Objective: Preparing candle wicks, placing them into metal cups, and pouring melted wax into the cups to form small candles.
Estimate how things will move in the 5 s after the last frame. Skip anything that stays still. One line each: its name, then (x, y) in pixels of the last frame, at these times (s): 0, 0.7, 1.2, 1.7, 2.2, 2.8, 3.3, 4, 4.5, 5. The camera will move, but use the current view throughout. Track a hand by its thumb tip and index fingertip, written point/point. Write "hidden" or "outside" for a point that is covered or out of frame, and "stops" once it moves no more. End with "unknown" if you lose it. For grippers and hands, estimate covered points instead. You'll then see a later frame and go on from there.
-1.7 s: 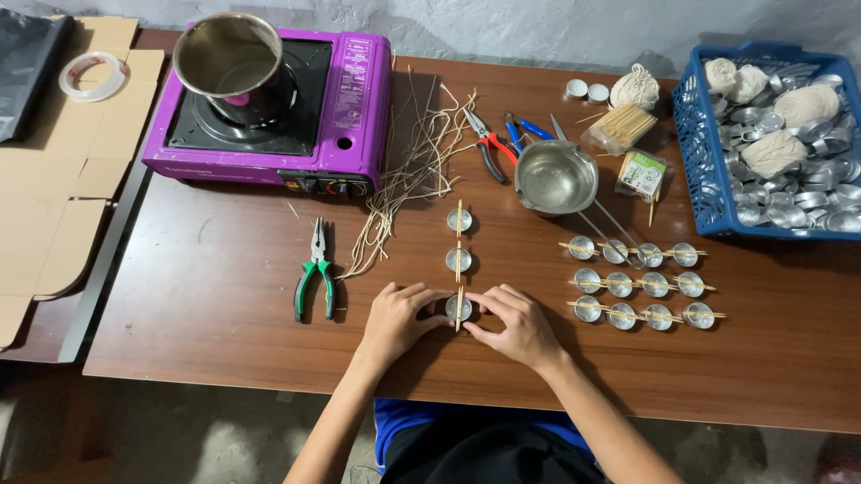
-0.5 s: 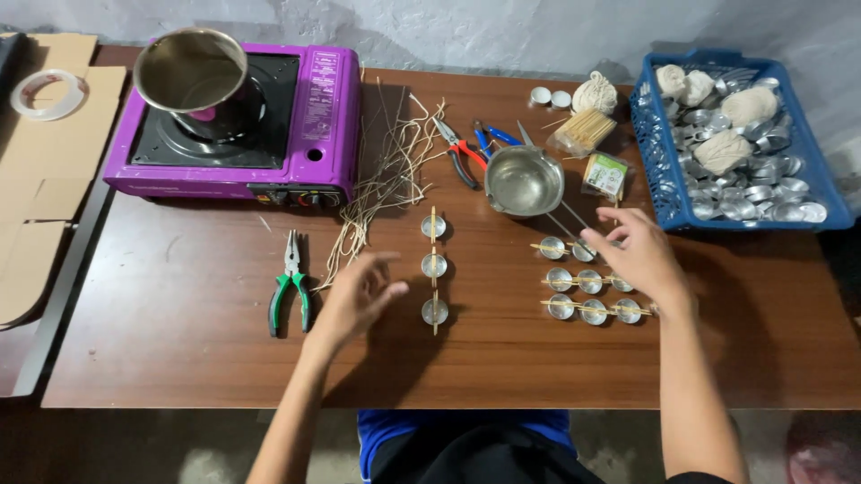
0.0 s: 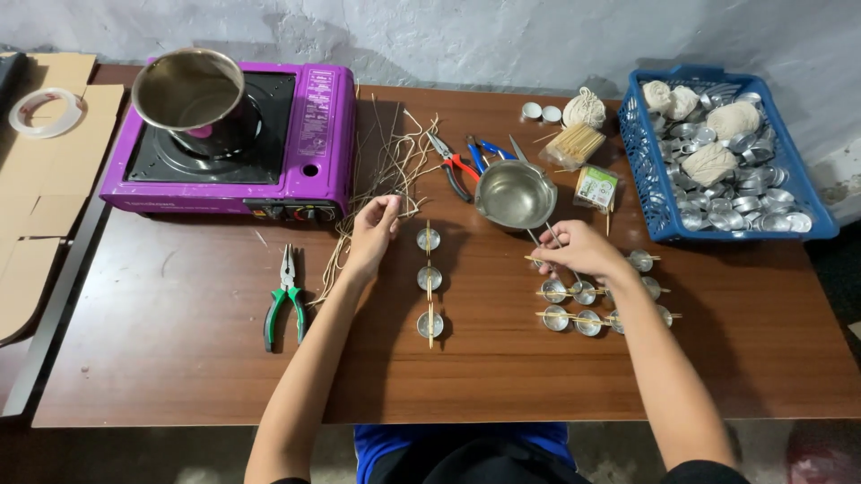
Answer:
small steel pouring pot with wire handle: (515, 195) (513, 204) (495, 260) (482, 287) stops
left hand: (394, 199)/(400, 201) (383, 206)/(392, 208) (383, 207)/(390, 215) (387, 207)/(393, 217) (387, 207)/(385, 225) (387, 206)/(386, 225) (388, 207)/(385, 225) (388, 207)/(387, 224) (388, 207)/(386, 225) (388, 207)/(395, 218)
right hand: (536, 256)/(542, 244) (528, 257)/(532, 256) (519, 322)/(522, 319) (507, 350)/(507, 347) (500, 347)/(513, 355) (502, 347)/(513, 355) (503, 347)/(515, 355) (503, 347)/(516, 354) (504, 348)/(516, 355) (506, 350)/(509, 347)

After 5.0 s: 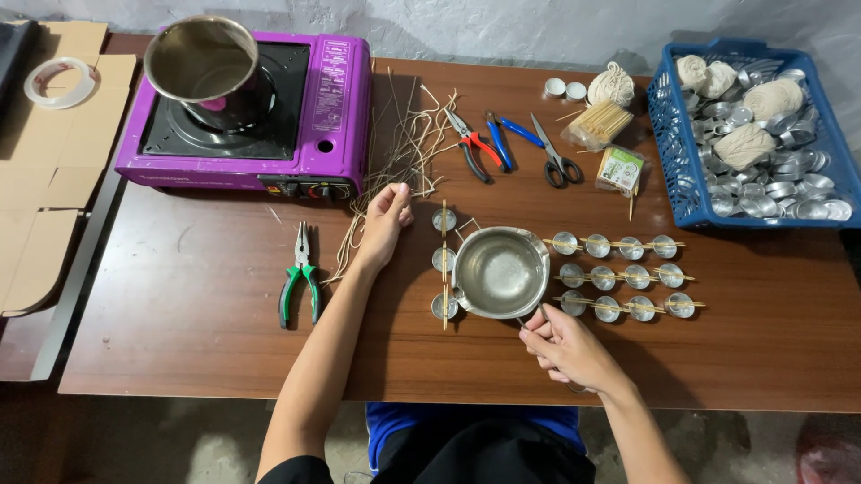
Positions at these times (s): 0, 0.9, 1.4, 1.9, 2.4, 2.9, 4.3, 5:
small steel pouring pot with wire handle: (500, 272) (537, 199) (544, 177) stops
metal tealight cup with wick and wooden holder sticks: (565, 243) (565, 243) (565, 243) (565, 243) (565, 243) (565, 243) (484, 252) (480, 229)
right hand: (523, 335)/(526, 332) (554, 259)/(562, 266) (575, 228)/(592, 226) (579, 223)/(598, 221) (584, 211)/(593, 185) (582, 261)/(585, 238) (495, 264)/(484, 244) (501, 237)/(489, 228)

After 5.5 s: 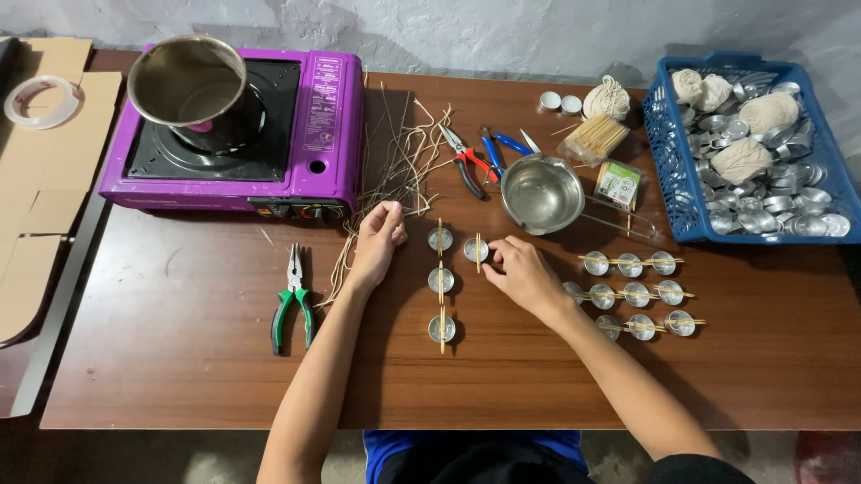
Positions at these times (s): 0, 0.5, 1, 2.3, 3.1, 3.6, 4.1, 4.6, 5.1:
right hand: (487, 269)/(491, 251) (485, 260)/(486, 247) (490, 249)/(485, 236) (476, 237)/(475, 237) (481, 233)/(478, 236) (481, 236)/(477, 238) (476, 232)/(472, 234) stops

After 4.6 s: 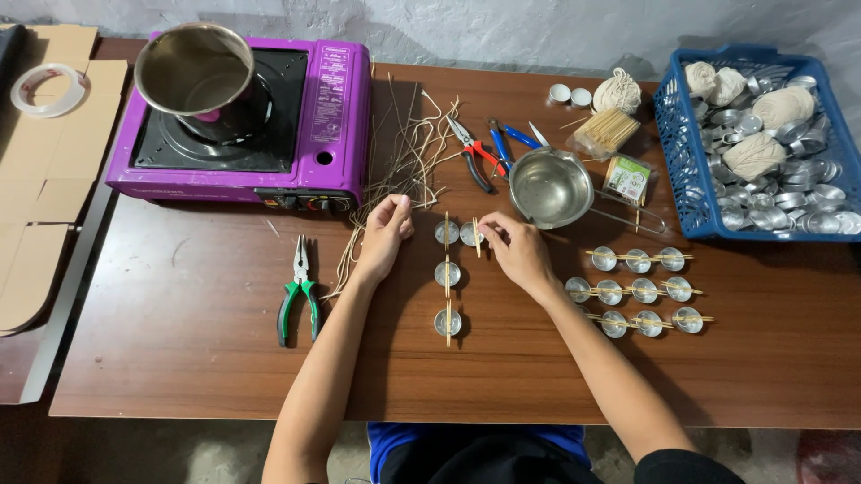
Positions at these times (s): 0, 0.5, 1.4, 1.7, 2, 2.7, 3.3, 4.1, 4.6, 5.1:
small steel pouring pot with wire handle: (550, 188) (550, 188) (550, 188) (550, 188) (550, 188) (548, 190) (538, 192) (524, 208) stops
right hand: (482, 228)/(477, 227) (480, 227)/(474, 225) (478, 228)/(474, 226) (482, 232)/(475, 227) (546, 219)/(539, 219) (587, 239)/(594, 236) (565, 241)/(564, 242) (535, 267)/(536, 266) stops

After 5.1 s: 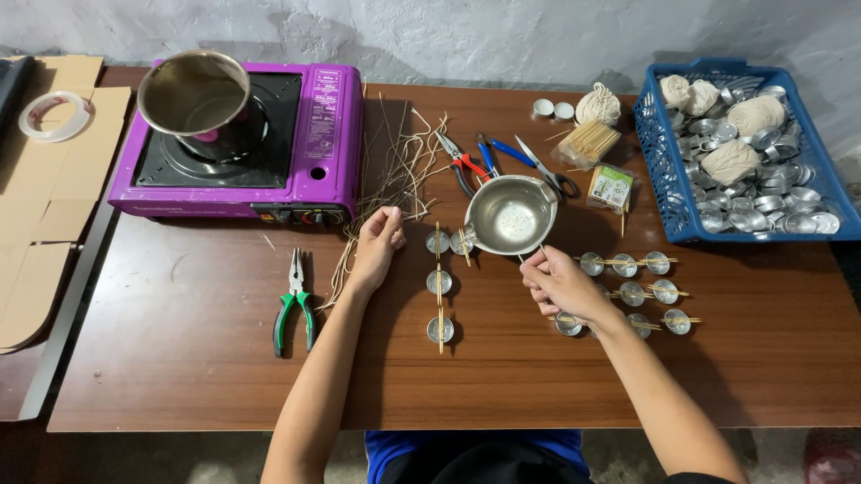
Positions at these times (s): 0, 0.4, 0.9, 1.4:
small steel pouring pot with wire handle: (513, 215) (514, 213) (522, 203) (532, 189)
right hand: (524, 270)/(525, 270) (525, 268)/(528, 267) (540, 250)/(552, 258) (567, 227)/(574, 214)

